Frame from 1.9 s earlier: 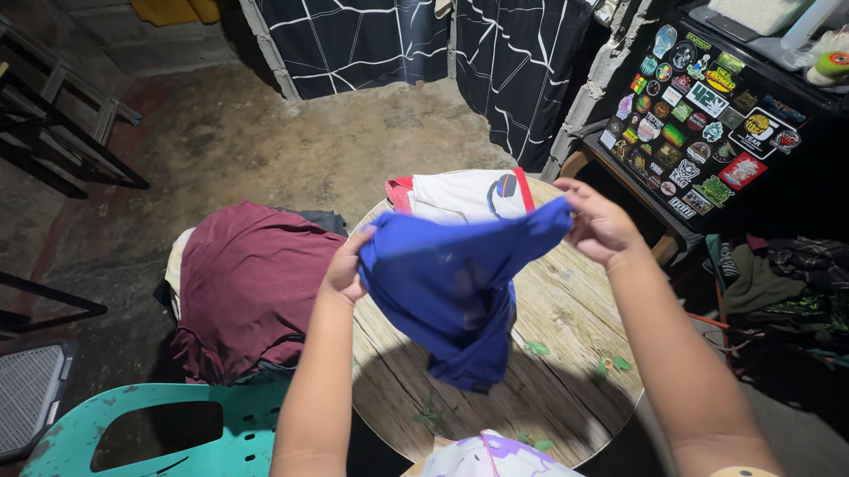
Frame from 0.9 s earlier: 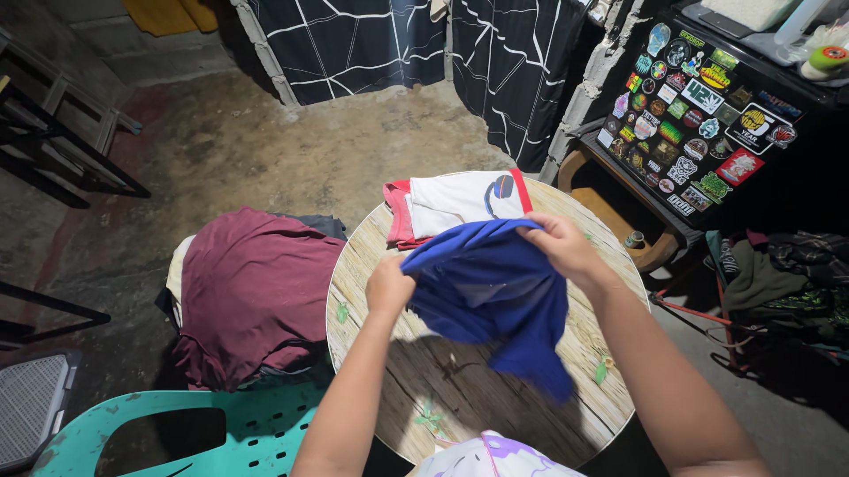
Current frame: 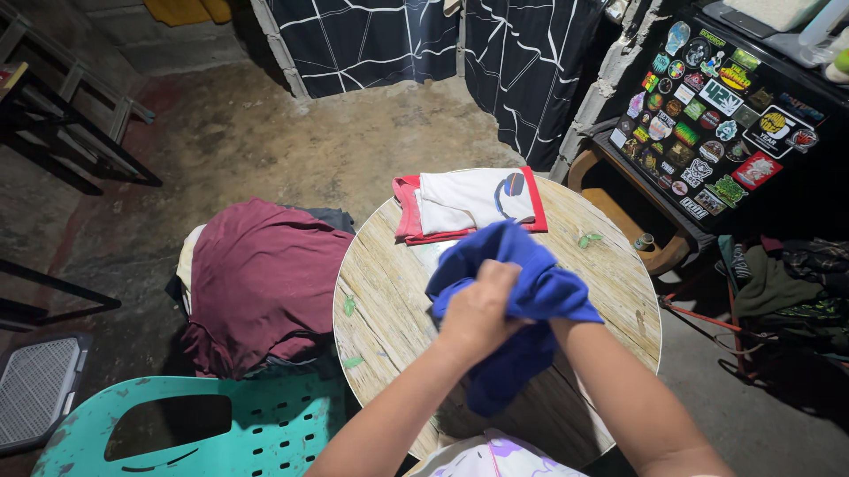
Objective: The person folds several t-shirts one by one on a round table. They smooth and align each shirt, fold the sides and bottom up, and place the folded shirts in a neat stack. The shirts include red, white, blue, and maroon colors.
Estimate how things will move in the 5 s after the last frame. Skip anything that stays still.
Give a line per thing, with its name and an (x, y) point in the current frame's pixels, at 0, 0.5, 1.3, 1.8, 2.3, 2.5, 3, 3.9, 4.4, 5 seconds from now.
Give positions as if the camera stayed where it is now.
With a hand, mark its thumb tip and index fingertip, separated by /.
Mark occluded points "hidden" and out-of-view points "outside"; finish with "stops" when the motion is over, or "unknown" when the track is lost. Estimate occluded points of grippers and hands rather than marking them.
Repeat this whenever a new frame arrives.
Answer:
blue t-shirt: (515, 298) (520, 302) (512, 316) (521, 317) (478, 298) (481, 296) (498, 307) (512, 265) (513, 257) (507, 277)
left hand: (525, 321)/(512, 276) (547, 316)/(558, 290) (566, 338)/(567, 344) (559, 325)/(571, 316) (391, 243)/(398, 258) (386, 245)/(397, 242) (452, 267)/(444, 246) (414, 249)/(403, 239) (432, 249)/(423, 243) (409, 269)/(424, 276)
right hand: (501, 254)/(481, 249) (511, 262)/(489, 257) (485, 271)/(460, 267) (483, 273)/(455, 273) (579, 255)/(568, 240) (612, 243)/(626, 226) (460, 307)/(466, 285) (637, 168)/(646, 167) (651, 179)/(627, 165) (627, 228)/(614, 222)

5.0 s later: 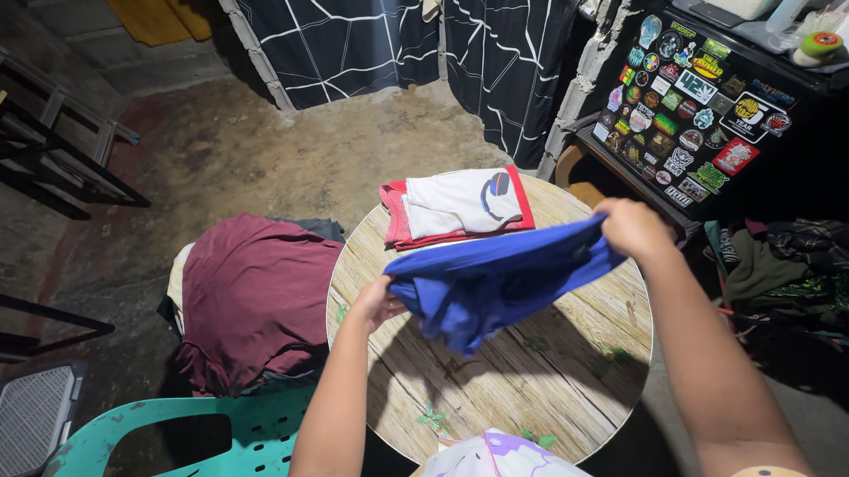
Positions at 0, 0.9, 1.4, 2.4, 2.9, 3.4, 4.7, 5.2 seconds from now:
blue t-shirt: (494, 276) (470, 213) (482, 227) (484, 256) (484, 255) (474, 242) (418, 234) (433, 281)
left hand: (397, 272)/(413, 279) (326, 181)/(359, 187) (321, 215)/(327, 209) (345, 251)/(351, 261) (361, 248)/(364, 243) (337, 197)/(352, 201) (284, 60)/(252, 27) (521, 258)/(526, 202)
right hand: (608, 222)/(595, 216) (640, 135)/(647, 126) (675, 159)/(664, 139) (638, 210)/(616, 203) (641, 191)/(616, 181) (623, 169)/(610, 158) (617, 166)/(616, 165) (619, 164)/(585, 178)

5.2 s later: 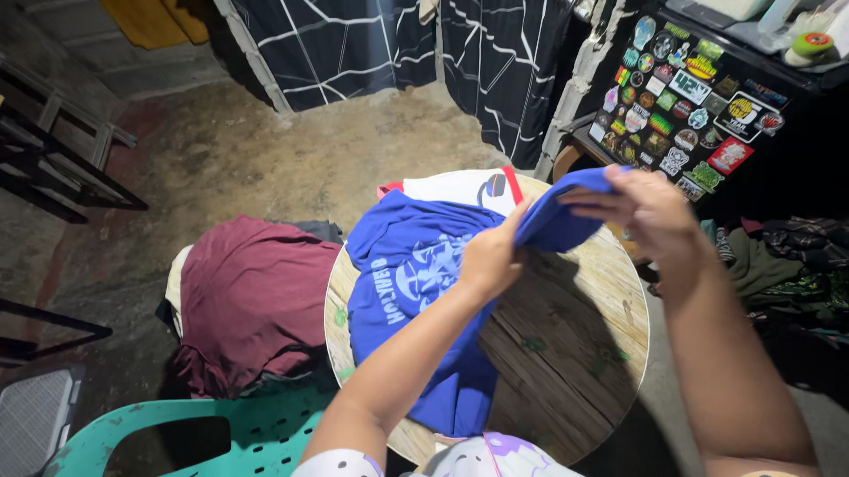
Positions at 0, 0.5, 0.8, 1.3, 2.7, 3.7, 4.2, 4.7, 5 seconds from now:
blue t-shirt: (431, 285) (463, 246) (461, 164) (483, 197) (464, 253) (478, 154) (477, 241) (477, 206) (480, 287)
left hand: (518, 261)/(523, 205) (346, 274)/(342, 264) (294, 123)/(298, 104) (296, 229)/(286, 223) (343, 287)/(338, 295) (214, 122)/(225, 128) (249, 147)/(256, 155) (259, 221)/(267, 226) (317, 357)/(317, 362)
right hand: (614, 167)/(580, 181) (654, 174)/(626, 187) (681, 62)/(640, 63) (754, 213)/(734, 203) (592, 294)/(597, 299) (740, 123)/(733, 133) (723, 127)/(717, 133) (718, 202)/(711, 201) (646, 335)/(647, 325)

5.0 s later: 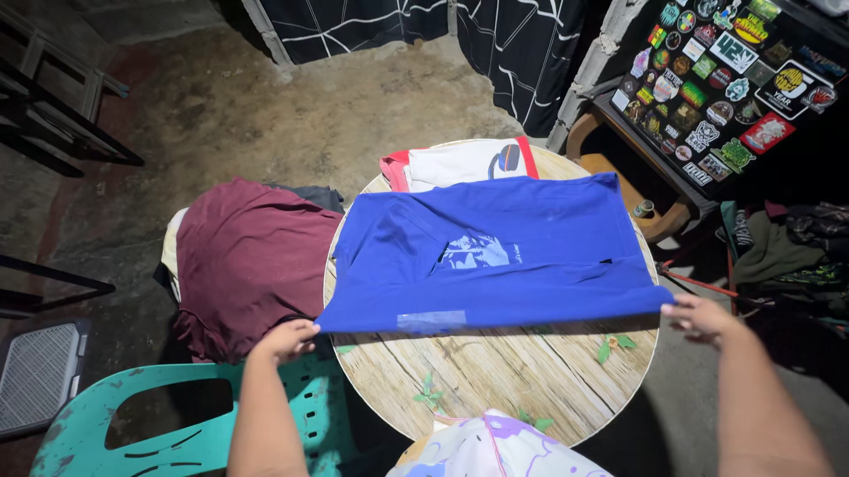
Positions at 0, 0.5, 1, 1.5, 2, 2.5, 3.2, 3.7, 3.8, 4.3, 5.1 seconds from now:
left hand: (319, 324)/(320, 328) (318, 324)/(316, 330) (355, 314)/(356, 317) (347, 303)/(365, 296) (354, 292)/(376, 300) (357, 309)/(353, 304) (370, 286)/(363, 296) (368, 298)/(361, 304) (364, 297)/(358, 298) (364, 284)/(359, 283) (396, 326)/(394, 301)
right hand: (660, 311)/(661, 300) (653, 318)/(651, 321) (582, 277)/(594, 266) (439, 255)/(444, 254) (431, 328)/(415, 327) (444, 326)/(428, 317) (448, 330)/(436, 327) (433, 336)/(432, 322) (435, 333)/(434, 325) (441, 338)/(430, 325) (445, 341)/(435, 322)

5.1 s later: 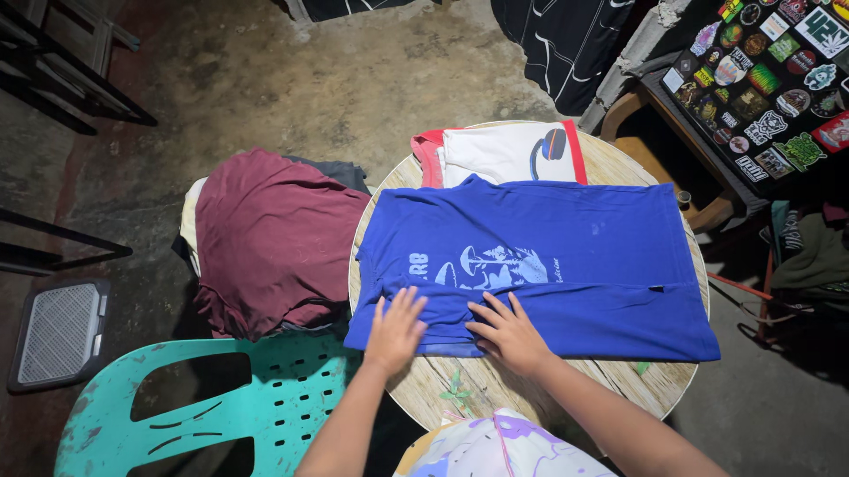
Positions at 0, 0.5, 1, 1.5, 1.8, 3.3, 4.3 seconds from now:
blue t-shirt: (528, 272) (528, 272) (528, 272) (514, 274) (514, 275) (529, 296) (523, 304)
left hand: (425, 324)/(422, 297) (395, 315)/(404, 293) (378, 245)/(369, 229) (390, 205)/(382, 221) (394, 199)/(387, 219) (371, 284)/(355, 300) (375, 260)/(362, 260)
right hand: (476, 343)/(466, 323) (475, 340)/(468, 332) (596, 242)/(600, 228) (644, 205)/(663, 196) (657, 196)/(654, 196) (685, 281)/(684, 276) (671, 261)/(685, 264)

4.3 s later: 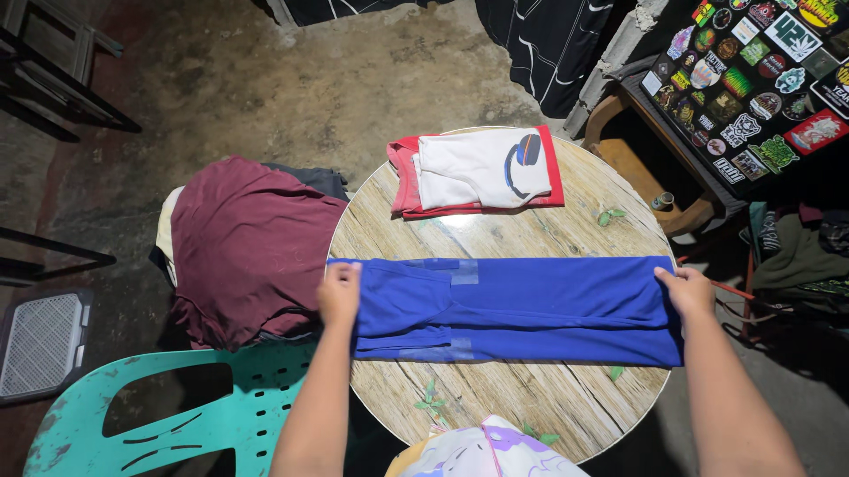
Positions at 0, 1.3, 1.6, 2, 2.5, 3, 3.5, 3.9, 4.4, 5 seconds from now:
blue t-shirt: (507, 310) (516, 303) (517, 304) (504, 303) (504, 303) (503, 302) (507, 302) (453, 300) (429, 296) (423, 300)
left hand: (355, 268)/(343, 268) (378, 323)/(364, 280) (351, 275)/(330, 270) (383, 269)/(380, 257) (382, 278)/(368, 255) (421, 288)/(413, 262) (467, 313)/(444, 272) (421, 270)/(450, 264) (383, 290)/(386, 280) (356, 303)/(355, 284)
right hand: (653, 266)/(668, 269) (454, 295)/(444, 269) (472, 308)/(469, 284) (505, 283)/(509, 258) (609, 279)/(628, 251) (662, 292)/(689, 295) (658, 295)/(666, 286) (493, 300)/(494, 252) (471, 318)/(464, 287) (493, 298)/(510, 279)

